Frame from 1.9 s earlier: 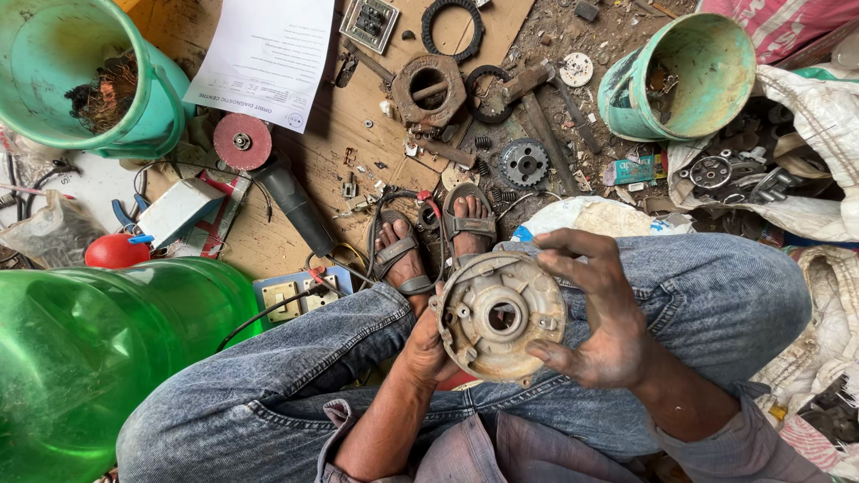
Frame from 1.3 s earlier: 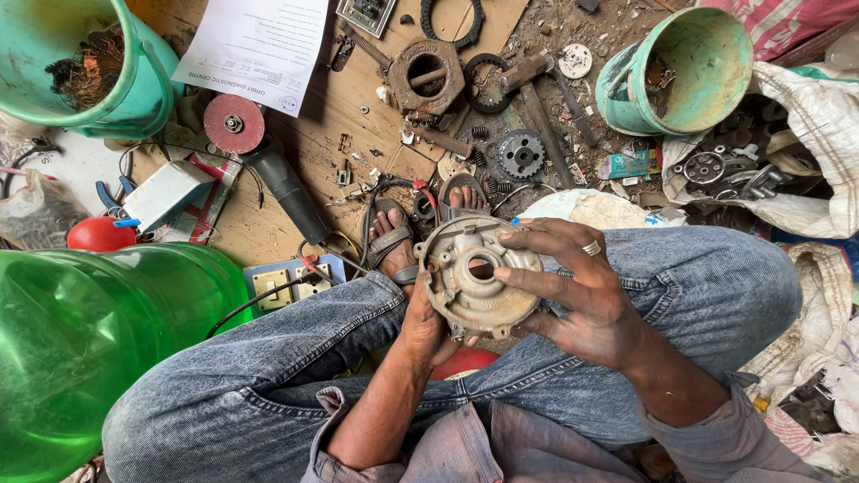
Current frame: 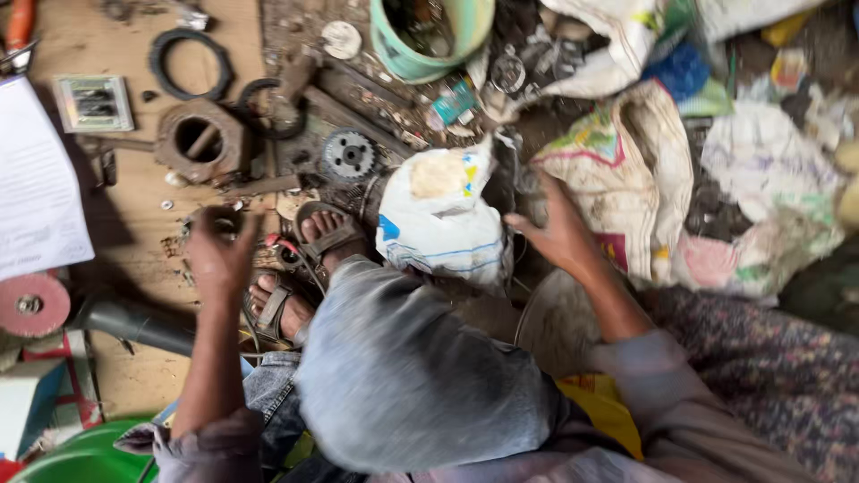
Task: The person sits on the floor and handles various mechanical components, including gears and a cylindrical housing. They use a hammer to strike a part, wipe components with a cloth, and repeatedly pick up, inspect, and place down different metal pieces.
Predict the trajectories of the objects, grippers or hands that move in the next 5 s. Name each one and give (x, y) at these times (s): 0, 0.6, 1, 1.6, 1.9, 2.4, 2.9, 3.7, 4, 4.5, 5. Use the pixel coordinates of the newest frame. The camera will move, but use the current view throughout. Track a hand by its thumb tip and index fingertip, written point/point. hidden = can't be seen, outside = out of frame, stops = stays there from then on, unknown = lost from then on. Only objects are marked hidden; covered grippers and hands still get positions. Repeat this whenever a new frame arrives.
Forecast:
small white sack with blue print: (443, 215) (470, 190) (479, 201) (478, 198) (472, 199) (478, 190) (500, 207) (465, 208) (453, 208) stops
silver clutch ring with springs: hidden hidden hidden hidden hidden hidden (583, 192) (202, 277) (190, 359) (219, 416) (264, 450)
dark metal hub piece: hidden hidden hidden hidden hidden hidden hidden hidden hidden (526, 223) (484, 150)
left hand: (260, 214)/(231, 211) (439, 218)/(434, 205) (431, 239)/(428, 177) (431, 248)/(443, 171) (443, 245)/(449, 174) (450, 245)/(458, 172) (417, 211)/(386, 146) (184, 256)/(187, 245) (169, 345)/(176, 340) (194, 404)/(202, 392) (233, 453)/(243, 436)
right hand: (515, 215)/(541, 168) (511, 177)/(525, 138) (541, 209)/(544, 184) (470, 229)/(453, 206) (451, 227)/(447, 214) (472, 221)/(470, 208) (583, 202)/(607, 179) (467, 219)/(454, 205) (460, 220)/(459, 205) (550, 221)/(532, 201) (500, 144)/(480, 122)

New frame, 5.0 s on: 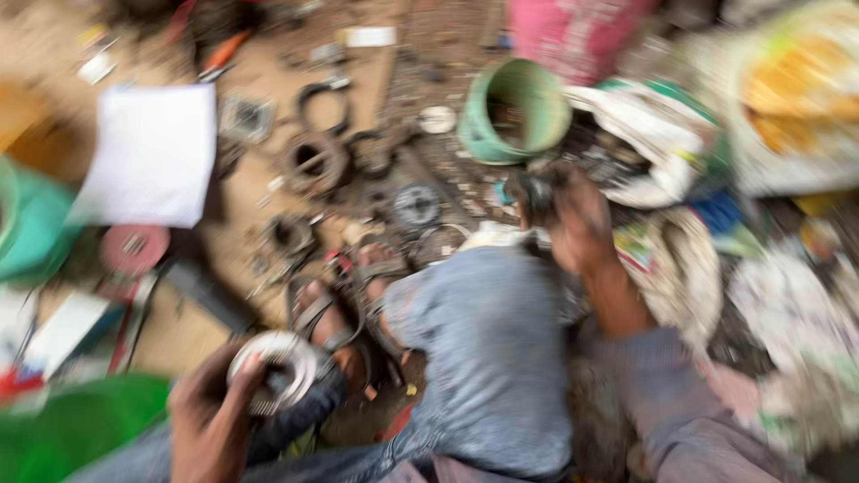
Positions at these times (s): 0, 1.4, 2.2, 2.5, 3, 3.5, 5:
small white sack with blue print: (499, 239) (499, 239) (522, 268) (500, 267) (497, 270) (492, 261) (499, 251)
silver clutch ring with springs: (274, 372) (317, 248) hidden hidden hidden hidden hidden
dark metal hub piece: (537, 195) (318, 150) stops
left hand: (253, 359)/(262, 355) (328, 252)/(331, 248) (471, 264)/(467, 243) (475, 259)/(471, 242) (480, 253)/(467, 237) (492, 242)/(471, 234) (480, 237)/(455, 238)
right hand: (551, 191)/(540, 171) (572, 279)/(562, 277) (490, 320)/(483, 313) (488, 277)/(490, 282) (499, 285)/(501, 288) (499, 281)/(499, 281) (510, 286)/(509, 279)

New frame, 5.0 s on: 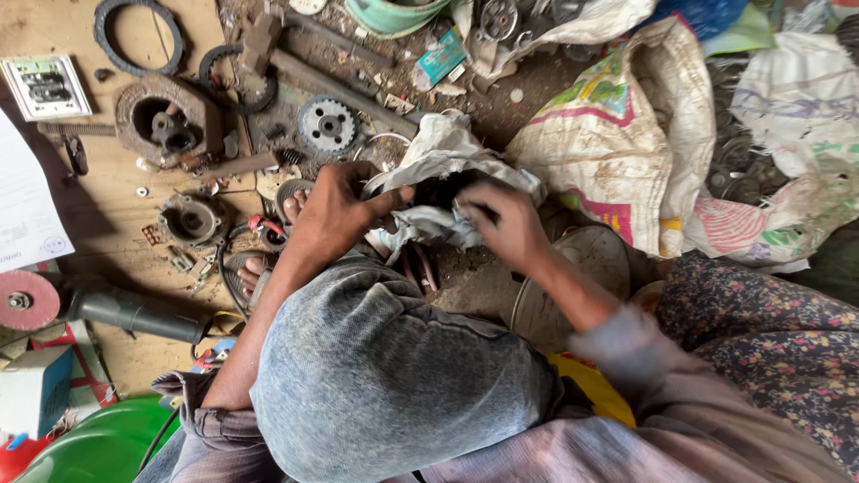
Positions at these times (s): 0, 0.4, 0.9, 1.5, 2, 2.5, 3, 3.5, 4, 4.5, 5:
small white sack with blue print: (446, 181) (442, 194) (441, 204) (466, 193) (456, 182) (466, 188) (469, 186) (476, 186) (463, 193) (458, 195) (389, 163)
small dark metal roller: hidden hidden hidden hidden hidden hidden hidden hidden (506, 232) (506, 224) (433, 91)
left hand: (409, 195)/(382, 201) (402, 200)/(373, 209) (405, 217)/(384, 204) (421, 198)/(402, 208) (410, 188)/(393, 197) (413, 191)/(395, 200) (414, 203)/(396, 192) (420, 205)/(402, 195) (419, 202)/(395, 203) (424, 209)/(395, 201) (310, 190)/(297, 189)
right hand: (472, 216)/(469, 207) (509, 230)/(520, 227) (420, 115)/(419, 112) (462, 238)/(460, 238) (454, 178)/(455, 173) (454, 159)/(457, 150) (460, 172)/(464, 158) (484, 212)/(485, 192) (509, 252)/(506, 217) (501, 242)/(508, 214) (440, 129)/(412, 55)

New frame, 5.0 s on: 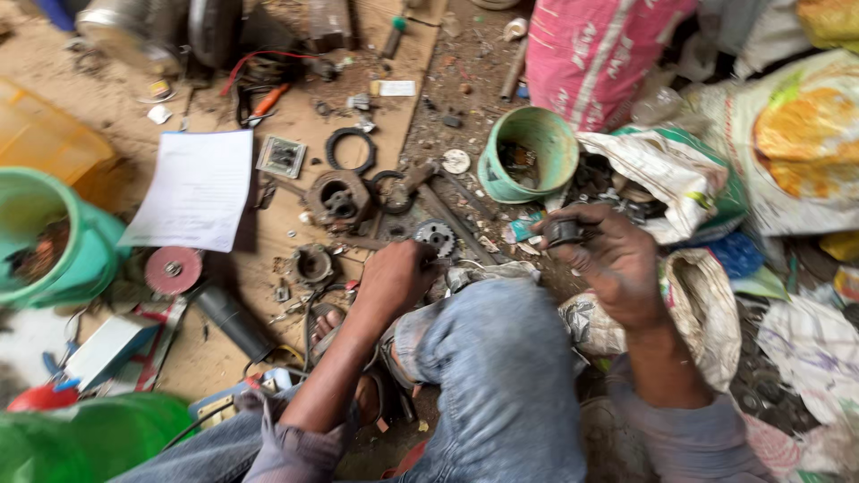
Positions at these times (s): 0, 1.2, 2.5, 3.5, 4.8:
silver clutch ring with springs: hidden (381, 377) (365, 358) (381, 351) (367, 359)
small dark metal roller: (565, 231) (394, 324) (396, 328) (394, 302) (429, 324)
left hand: (439, 270)/(428, 266) (379, 349)/(386, 314) (388, 359)/(380, 307) (399, 348)/(363, 298) (366, 325)/(367, 319)
right hand: (562, 249)/(561, 213) (397, 338)/(367, 323) (404, 330)/(376, 272) (383, 325)/(375, 292) (396, 361)/(387, 335)

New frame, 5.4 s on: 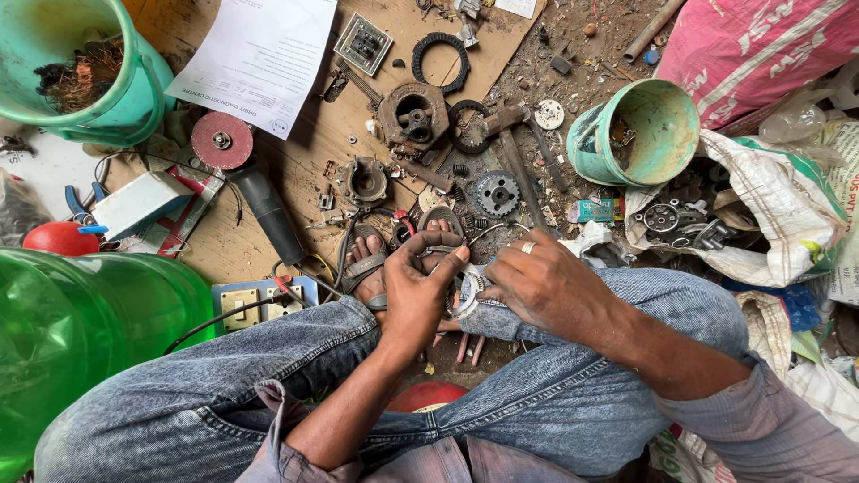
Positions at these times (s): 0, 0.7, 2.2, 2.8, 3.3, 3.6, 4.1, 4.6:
silver clutch ring with springs: (463, 290) (443, 258) (317, 198) (309, 191) (320, 188) (366, 215) (414, 312) (374, 318)
small dark metal roller: (516, 272) (507, 267) (413, 204) stops
pliers with pink handles: (470, 347) (470, 347) (470, 347) (470, 347) (470, 347) (470, 347) (542, 247) (615, 201)
left hand: (461, 255)/(457, 243) (452, 241)/(455, 222) (308, 185)/(313, 188) (307, 181)/(300, 176) (321, 182)/(313, 166) (367, 214)/(367, 188) (349, 282)/(426, 278) (308, 280)/(384, 283)
right hand: (488, 300)/(493, 280) (474, 288)/(465, 254) (509, 234)/(512, 226) (500, 305)/(503, 299) (541, 327)/(541, 325) (562, 316)/(559, 316) (593, 273)/(583, 275) (627, 222)/(620, 214)

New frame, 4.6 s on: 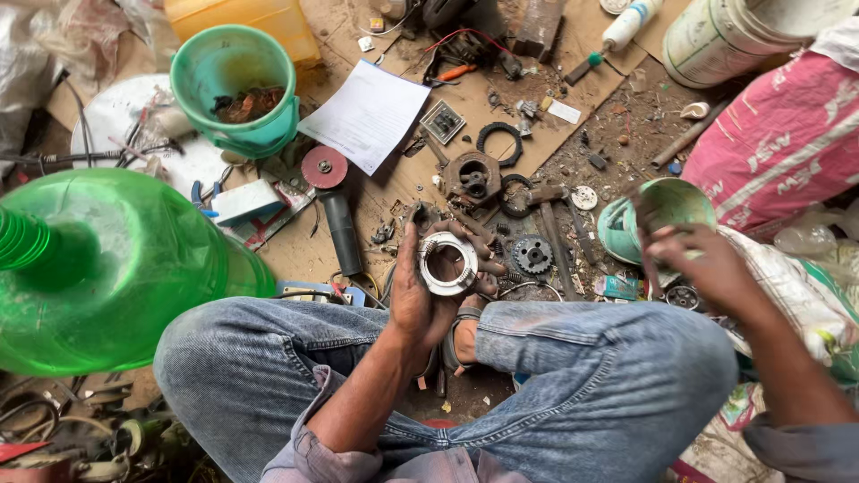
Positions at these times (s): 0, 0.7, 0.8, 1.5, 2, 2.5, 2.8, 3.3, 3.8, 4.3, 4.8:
silver clutch ring with springs: (447, 263) (399, 239) (399, 238) (411, 241) (417, 246) (412, 245) (401, 239) (394, 246) (397, 237) (411, 246) (411, 252)
pliers with pink handles: (650, 248) (535, 269) (515, 286) (505, 301) (502, 332) (507, 347) (506, 331) (505, 306) (512, 318) (503, 320) (491, 324)
left hand: (404, 224)/(460, 236) (361, 214)/(403, 210) (363, 212)/(405, 207) (378, 217)/(415, 212) (392, 214)/(431, 219) (383, 213)/(426, 222) (368, 218)/(410, 215) (361, 226)/(399, 219) (370, 224)/(405, 212) (398, 235)/(424, 220) (387, 241)/(425, 232)
right hand: (658, 248)/(653, 244) (520, 292)/(499, 261) (519, 291)/(500, 274) (512, 300)/(504, 267) (512, 322)/(518, 319) (512, 347)/(504, 354) (506, 333)/(504, 335) (513, 302)/(505, 286) (516, 320)/(494, 291) (503, 323)/(482, 298) (506, 322)/(477, 295)

